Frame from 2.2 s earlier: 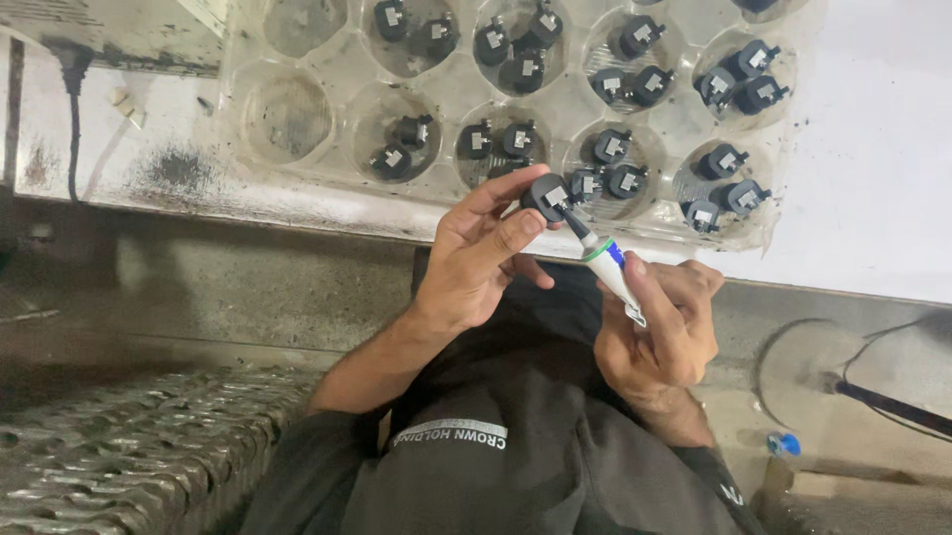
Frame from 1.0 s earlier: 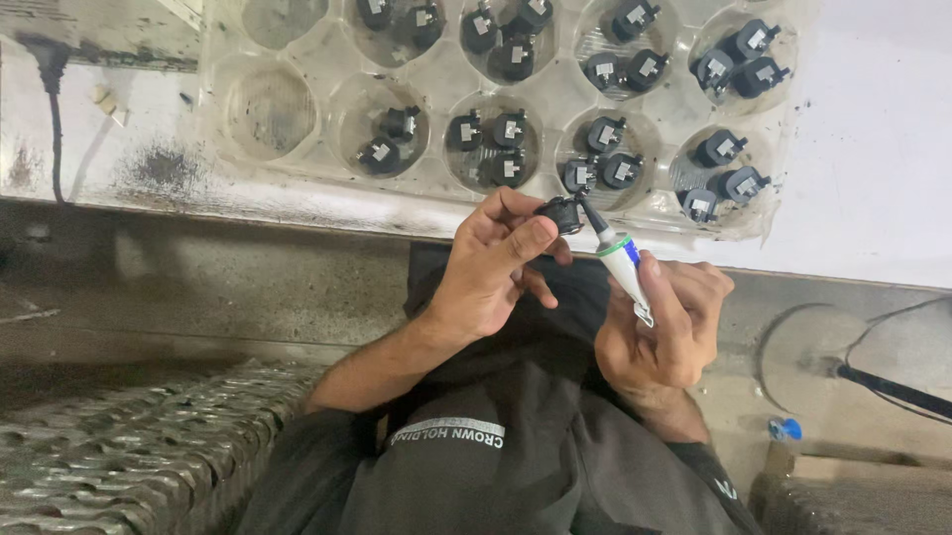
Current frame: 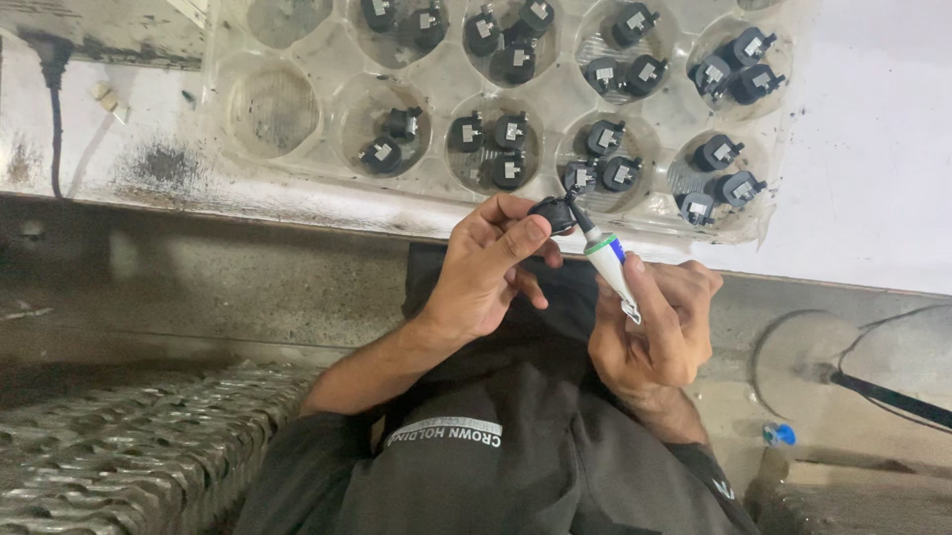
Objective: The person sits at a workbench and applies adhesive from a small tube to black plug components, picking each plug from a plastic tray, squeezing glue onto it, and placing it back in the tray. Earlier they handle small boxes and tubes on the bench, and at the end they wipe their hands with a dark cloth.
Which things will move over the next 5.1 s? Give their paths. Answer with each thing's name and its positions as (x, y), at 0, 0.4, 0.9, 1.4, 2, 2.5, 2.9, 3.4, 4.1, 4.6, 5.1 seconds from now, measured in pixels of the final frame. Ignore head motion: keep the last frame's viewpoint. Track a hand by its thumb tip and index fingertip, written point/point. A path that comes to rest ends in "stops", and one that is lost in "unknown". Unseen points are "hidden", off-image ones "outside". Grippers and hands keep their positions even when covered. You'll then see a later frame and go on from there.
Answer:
white glue tube: (608, 265) (599, 245) (649, 239) (676, 230) (655, 247) (615, 272) (613, 276) (627, 278) (615, 267) (608, 277) (634, 261)
black plug component: (553, 215) (502, 181) (388, 47) stops
black plug component: (402, 123) (402, 123) (402, 123) (402, 99) (591, 235) (549, 193) (547, 196) (556, 217) (551, 217) (543, 221) (387, 150)
left hand: (533, 224)/(539, 217) (479, 186)/(485, 179) (357, 48)/(376, 39) (414, 113)/(415, 89) (562, 253)/(577, 209) (529, 222)/(544, 167) (526, 222)/(541, 168) (534, 224)/(543, 212) (531, 224)/(536, 221) (512, 216)/(526, 233) (419, 160)/(392, 133)
right hand: (606, 273)/(630, 260) (602, 259)/(618, 240) (645, 251)/(671, 231) (685, 248)/(698, 214) (660, 275)/(702, 239) (612, 284)/(644, 275) (614, 285)/(638, 282) (626, 285)/(650, 282) (616, 277)/(638, 272) (608, 291)/(631, 285) (632, 275)/(654, 257)

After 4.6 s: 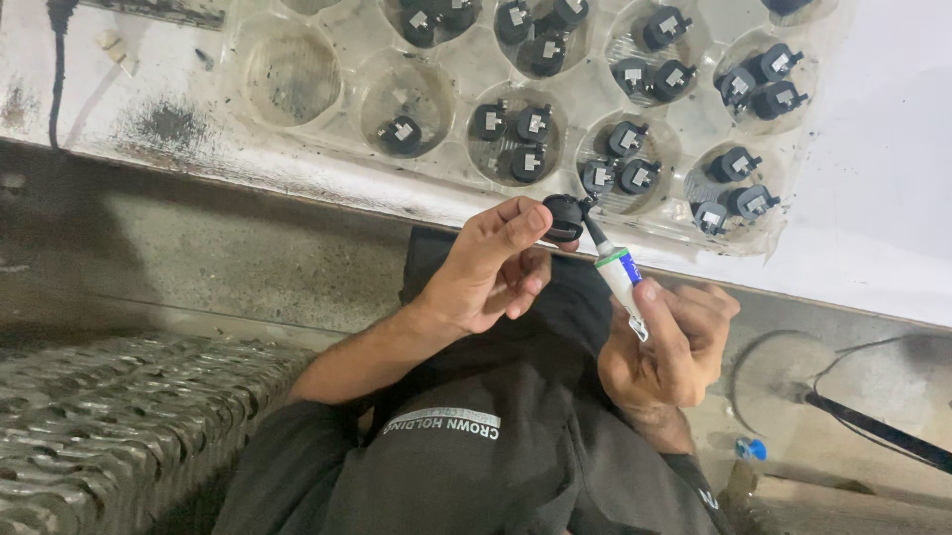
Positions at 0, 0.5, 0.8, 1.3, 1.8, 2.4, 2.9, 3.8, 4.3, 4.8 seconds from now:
white glue tube: (620, 279) (645, 267) (665, 263) (635, 251) (644, 259) (602, 266) (601, 274) (606, 268) (590, 266) (629, 244)
black plug component: (562, 217) (412, 130) (407, 86) stops
black plug component: (400, 134) (402, 132) (403, 130) (513, 208) (553, 203) (543, 186) (541, 188) (547, 216) (520, 207) (396, 133)
left hand: (531, 210)/(541, 229) (440, 145)/(416, 114) (412, 98)/(396, 88) (529, 231)/(519, 182) (551, 238)/(558, 188) (529, 219)/(535, 158) (527, 220)/(536, 163) (530, 224)/(529, 215) (494, 210)/(499, 200) (389, 148)/(397, 125)
right hand: (618, 294)/(644, 288) (641, 280)/(666, 264) (667, 283)/(693, 260) (634, 265)/(665, 239) (634, 267)/(671, 248) (604, 276)/(628, 261) (606, 289)/(627, 271) (609, 283)/(629, 266) (596, 280)/(615, 261) (628, 253)/(649, 230)

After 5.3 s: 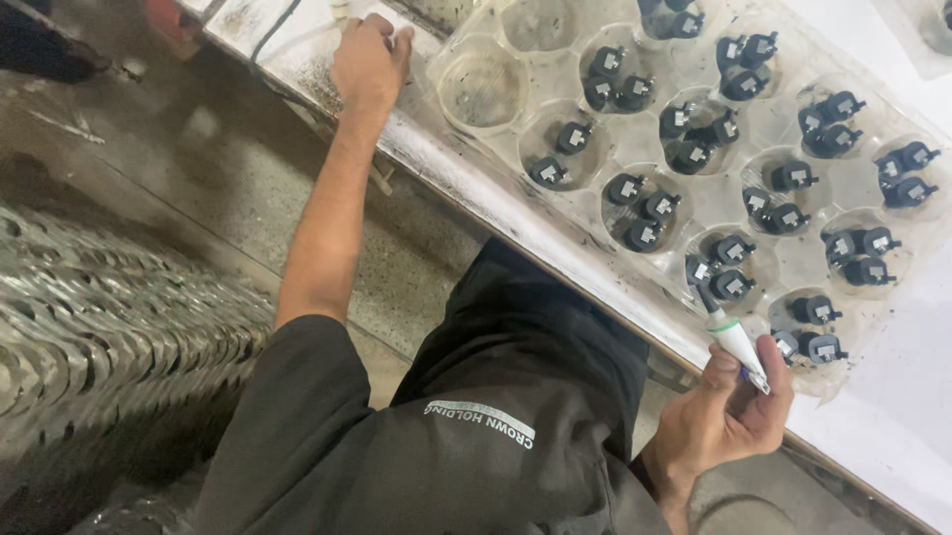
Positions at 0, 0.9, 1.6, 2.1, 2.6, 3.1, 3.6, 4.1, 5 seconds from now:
white glue tube: (736, 343) (676, 356) (676, 324) (648, 285) (637, 296) (626, 321) (626, 319) (636, 294) (653, 295)
small clear tube cap: (391, 42) (634, 277) (638, 282) (636, 260) (627, 271) (618, 298) (619, 291) (655, 261) (681, 272)
left hand: (399, 31)/(385, 30) (602, 255)/(615, 253) (634, 296)/(652, 284) (651, 302)/(654, 264) (642, 317)/(649, 272) (626, 338)/(636, 305) (636, 337)/(645, 312) (642, 324)/(643, 292) (640, 312)/(643, 297)
right hand: (730, 355)/(760, 341) (671, 361)/(704, 362) (668, 334)/(689, 312) (677, 304)/(661, 283) (629, 318)/(629, 312) (611, 336)/(610, 325) (616, 334)/(620, 334) (626, 317)/(626, 318) (651, 314)/(659, 309)

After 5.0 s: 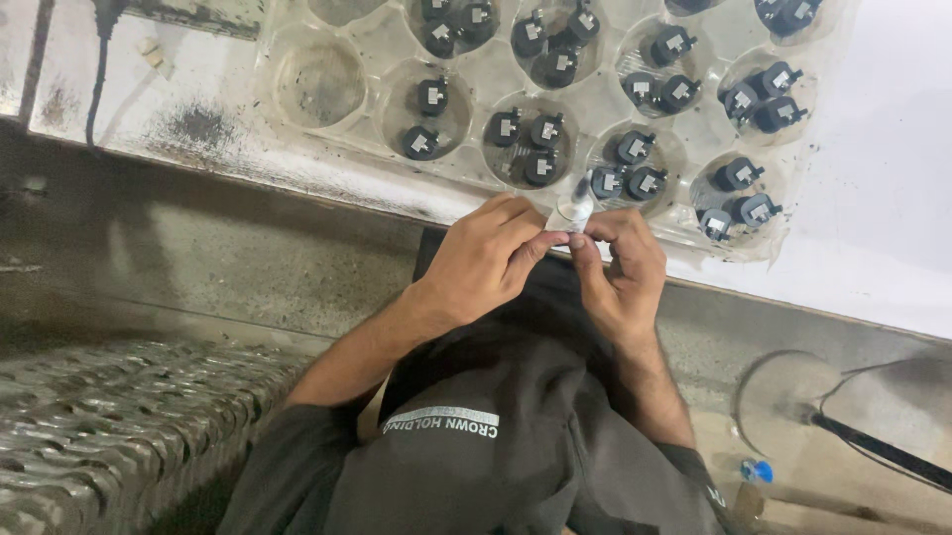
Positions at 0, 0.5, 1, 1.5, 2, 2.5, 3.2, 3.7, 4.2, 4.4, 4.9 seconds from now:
white glue tube: (568, 218) (573, 221) (577, 215) (567, 209) (573, 207) (542, 217) (549, 196) (564, 205) (558, 203) (544, 203) (549, 209)
small clear tube cap: (583, 186) (591, 183) (597, 177) (580, 180) (588, 169) (545, 160) (553, 162) (536, 172) (537, 176) (512, 144) (545, 171)
left hand: (557, 241)/(556, 225) (557, 251)/(554, 237) (561, 242)/(564, 224) (559, 228)/(558, 219) (556, 232)/(553, 223) (543, 215)/(557, 183) (555, 215)/(547, 181) (558, 221)/(564, 177) (559, 221)/(558, 172) (541, 205)/(541, 163) (555, 225)/(554, 183)
right hand: (577, 236)/(583, 228) (580, 239)/(577, 240) (583, 235)/(583, 224) (579, 234)/(575, 219) (580, 231)/(582, 226) (563, 240)/(563, 232) (578, 269)/(552, 237) (574, 240)/(565, 217) (567, 229)/(562, 220) (572, 246)/(576, 226) (576, 267)/(551, 238)

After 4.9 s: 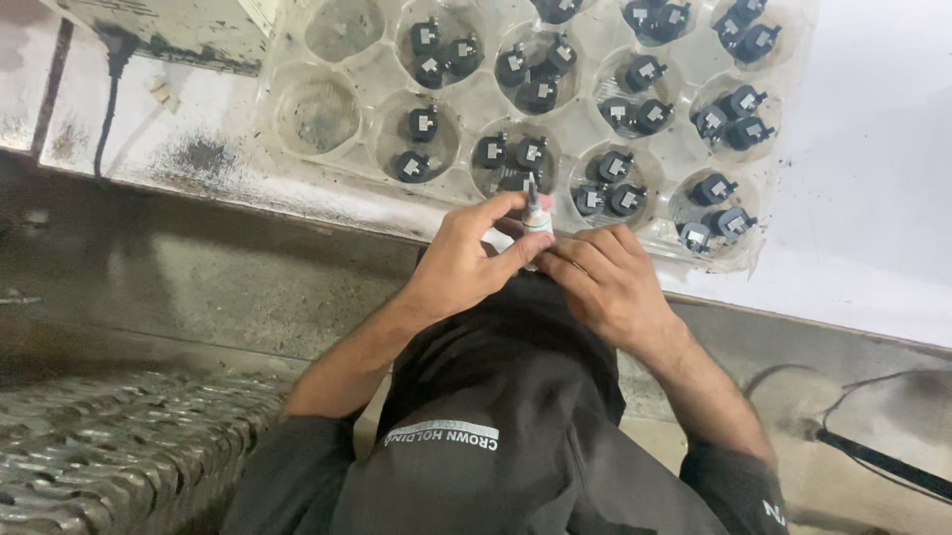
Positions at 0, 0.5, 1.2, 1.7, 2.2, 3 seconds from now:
white glue tube: (537, 226) (552, 228) (226, 125) (201, 123) stops
small clear tube cap: (531, 190) (527, 209) (168, 99) (160, 103) (151, 108) (151, 108)
left hand: (544, 242)/(542, 203) (552, 244)/(550, 201) (239, 128)/(191, 107) outside unknown
right hand: (566, 281)/(541, 254) (564, 253)/(563, 233) (478, 302)/(474, 284) (507, 309)/(501, 294) (591, 305)/(614, 262) (587, 393)/(591, 250)

